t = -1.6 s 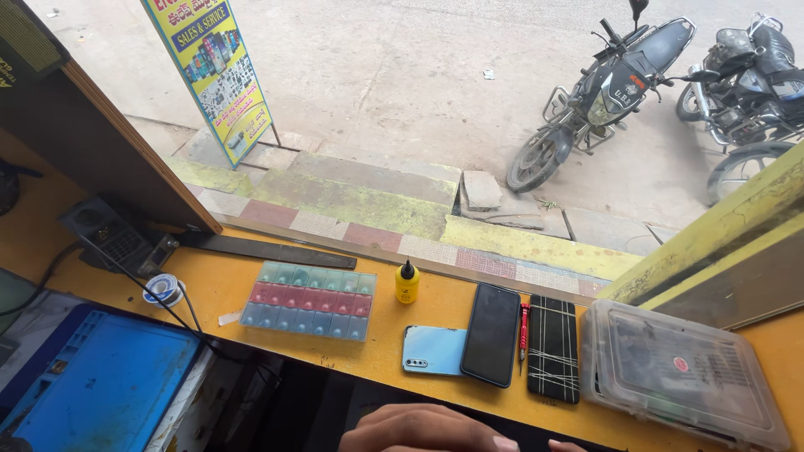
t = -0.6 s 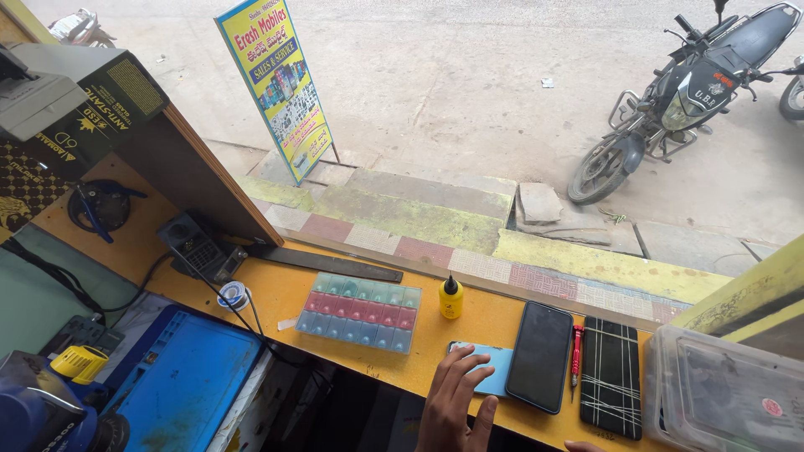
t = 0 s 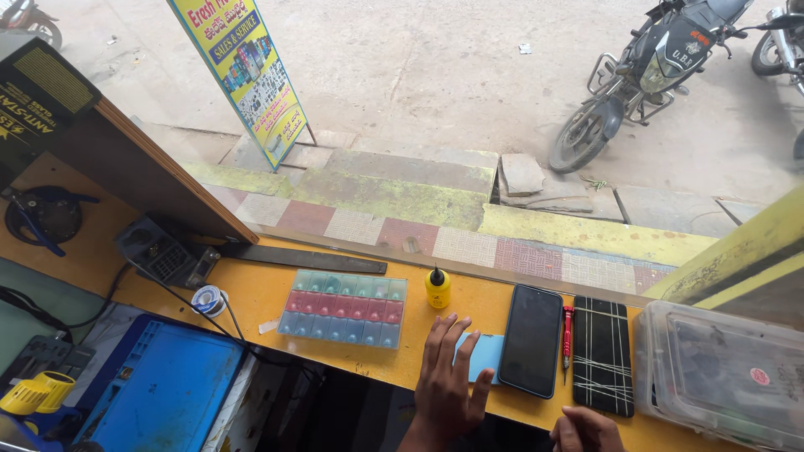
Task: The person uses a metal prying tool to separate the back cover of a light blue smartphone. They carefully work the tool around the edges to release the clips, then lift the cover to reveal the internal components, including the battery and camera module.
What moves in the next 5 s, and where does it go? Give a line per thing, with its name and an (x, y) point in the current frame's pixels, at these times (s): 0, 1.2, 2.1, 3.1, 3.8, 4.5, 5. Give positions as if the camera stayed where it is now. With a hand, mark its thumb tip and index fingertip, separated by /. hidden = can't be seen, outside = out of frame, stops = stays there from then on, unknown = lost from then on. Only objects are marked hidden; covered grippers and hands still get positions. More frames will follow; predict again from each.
light blue smartphone: (482, 358) (482, 358) (482, 358) (493, 359) (499, 353) (509, 341) (519, 346)
black smartphone in dark blue case: (531, 340) (531, 338) (722, 365) outside stops
left hand: (491, 368)/(477, 334) (487, 370)/(478, 339) (492, 365)/(482, 335) (513, 385)/(488, 331) (524, 375)/(490, 323) (514, 319)/(501, 309) (516, 331)/(504, 305)
right hand: (560, 397)/(571, 385) (505, 362)/(554, 330) (680, 393)/(777, 353) (677, 388)/(699, 370) (574, 365)/(576, 356) (530, 339)/(522, 332) (536, 343)/(526, 341)

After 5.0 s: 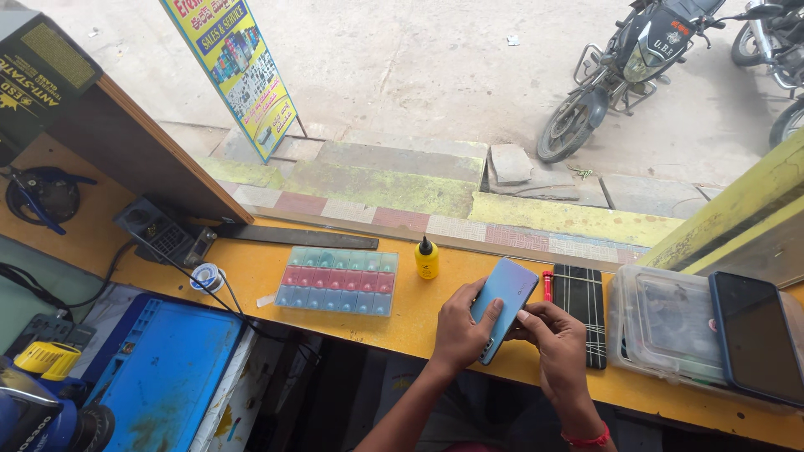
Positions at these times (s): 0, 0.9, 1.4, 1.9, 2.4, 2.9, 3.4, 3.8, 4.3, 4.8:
light blue smartphone: (502, 309) (485, 325) (482, 332) stops
black smartphone in dark blue case: (759, 338) (744, 335) (778, 408) outside outside hidden hidden hidden hidden hidden
clear plastic toolbox lid: (711, 326) (711, 326) (711, 326) (734, 323) (748, 310) (755, 306) (749, 309) (751, 299) (752, 295) (749, 289)
perforated metal stencil plate: hidden hidden hidden hidden (742, 331) (742, 331) (742, 331) (742, 331) (742, 331) (712, 319)
left hand: (500, 297)/(489, 275) (487, 306)/(466, 294) (640, 374)/(639, 316) (661, 343)/(680, 311) (658, 298)/(668, 278) (655, 300)/(665, 277) (642, 291)/(653, 278) (640, 286)/(643, 271) (639, 277)/(641, 260) (628, 270)/(629, 261)
right hand: (519, 308)/(510, 307) (698, 340)/(774, 326) (738, 431)/outside outside outside outside outside outside (699, 363)/(703, 344) (722, 345)/(719, 324)

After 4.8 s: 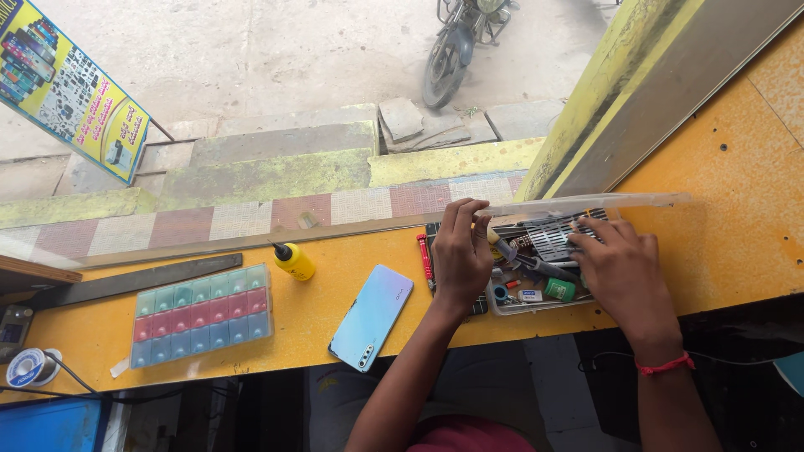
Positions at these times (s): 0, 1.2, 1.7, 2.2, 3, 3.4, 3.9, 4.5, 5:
clear plastic toolbox lid: (583, 203) (582, 202) (581, 205) (581, 206) (582, 206) (581, 206) (584, 212) (557, 255) (557, 255)
thin metal prying tool: hidden hidden hidden hidden hidden hidden hidden (576, 315) (431, 304)
left hand: (485, 215)/(485, 205) (475, 214)/(477, 209) (476, 219)/(478, 210) (477, 221)/(479, 210) (477, 220)/(479, 209) (477, 221)/(479, 210) (480, 227)/(482, 213) (464, 284)/(472, 253) (405, 334)/(347, 299)
right hand: (578, 255)/(574, 237) (575, 246)/(576, 226) (538, 273)/(540, 255) (517, 292)/(521, 288) (514, 295)/(517, 291) (509, 293)/(519, 286) (548, 290)/(555, 284) (582, 321)/(576, 316) (437, 310)/(435, 305)

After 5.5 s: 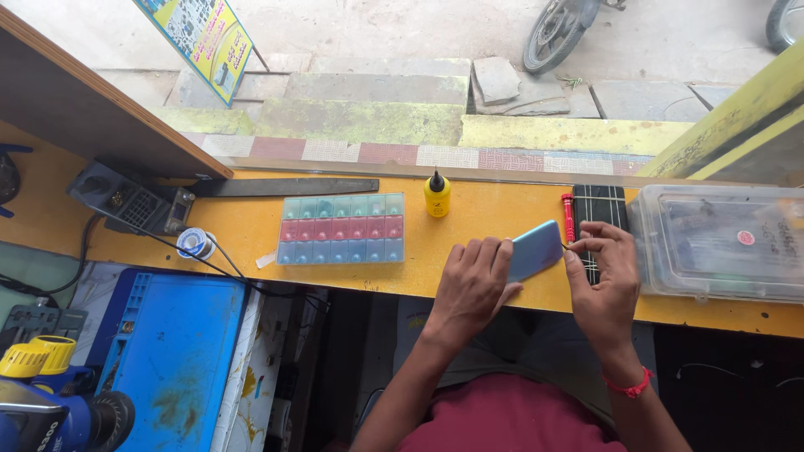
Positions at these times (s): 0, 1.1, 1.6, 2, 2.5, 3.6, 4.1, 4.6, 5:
light blue smartphone: (518, 257) (517, 223) (502, 255) stops
thin metal prying tool: (565, 247) (587, 185) (538, 250) (533, 260) (539, 277) (534, 261) stops
left hand: (520, 288)/(506, 247) (513, 206)/(517, 197) (500, 225)/(475, 207) (498, 227)/(479, 212) (495, 228)/(474, 214) (510, 232)/(487, 216) (511, 231)/(489, 216) (512, 230)/(490, 215) (503, 227)/(482, 216)
right hand: (569, 251)/(572, 245) (589, 191)/(590, 189) (549, 252)/(546, 248) (542, 261)/(541, 261) (544, 277)/(547, 279) (537, 263)/(536, 259) stops

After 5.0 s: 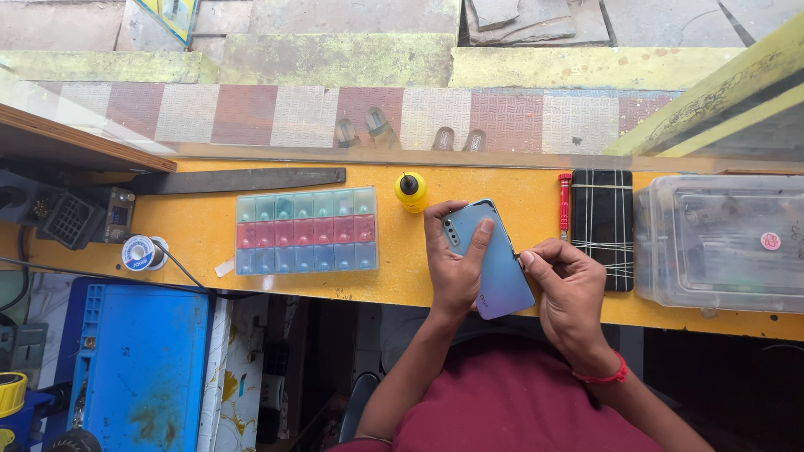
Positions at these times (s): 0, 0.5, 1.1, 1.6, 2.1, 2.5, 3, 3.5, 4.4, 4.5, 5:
thin metal prying tool: (519, 256) (527, 266) (526, 277) (531, 274) (532, 271) (528, 270) (532, 288) stops
left hand: (489, 223)/(466, 208) (496, 228)/(473, 210) (487, 223)/(465, 207) (487, 224)/(465, 208) (490, 226)/(467, 208) (492, 225)/(469, 207) (484, 223)/(464, 208) (468, 227)/(493, 213) (439, 210)/(506, 208) (438, 211)/(505, 207) (426, 213)/(493, 203)
right hand: (525, 258)/(524, 256) (533, 270)/(530, 269) (537, 278)/(536, 277) (542, 274)/(540, 272) (543, 271)/(541, 269) (530, 271)/(529, 271) (536, 288)/(537, 291) (536, 277)/(535, 280) (535, 280)/(533, 286) stops

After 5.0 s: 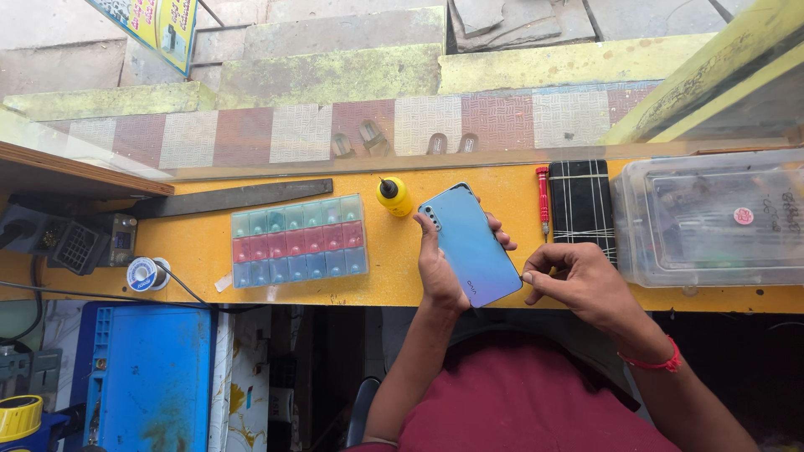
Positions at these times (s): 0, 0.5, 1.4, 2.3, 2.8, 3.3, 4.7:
light blue smartphone: (470, 245) (470, 246) (471, 253) (473, 238) (486, 234) (491, 235) (510, 244)
thin metal prying tool: (523, 277) (527, 279) (521, 294) (532, 259) (545, 256) (550, 265) (561, 280)
left hand: (413, 215)/(476, 201) (413, 219)/(473, 201) (417, 219)/(483, 207) (455, 218)/(435, 198) (504, 235)/(427, 192) (522, 253)/(434, 203) (529, 266)/(510, 213)
right hand: (528, 276)/(526, 278) (532, 277)/(529, 280) (525, 294)/(524, 297) (539, 258)/(534, 260) (548, 261)/(553, 253) (552, 271)/(558, 265) (567, 289)/(572, 277)

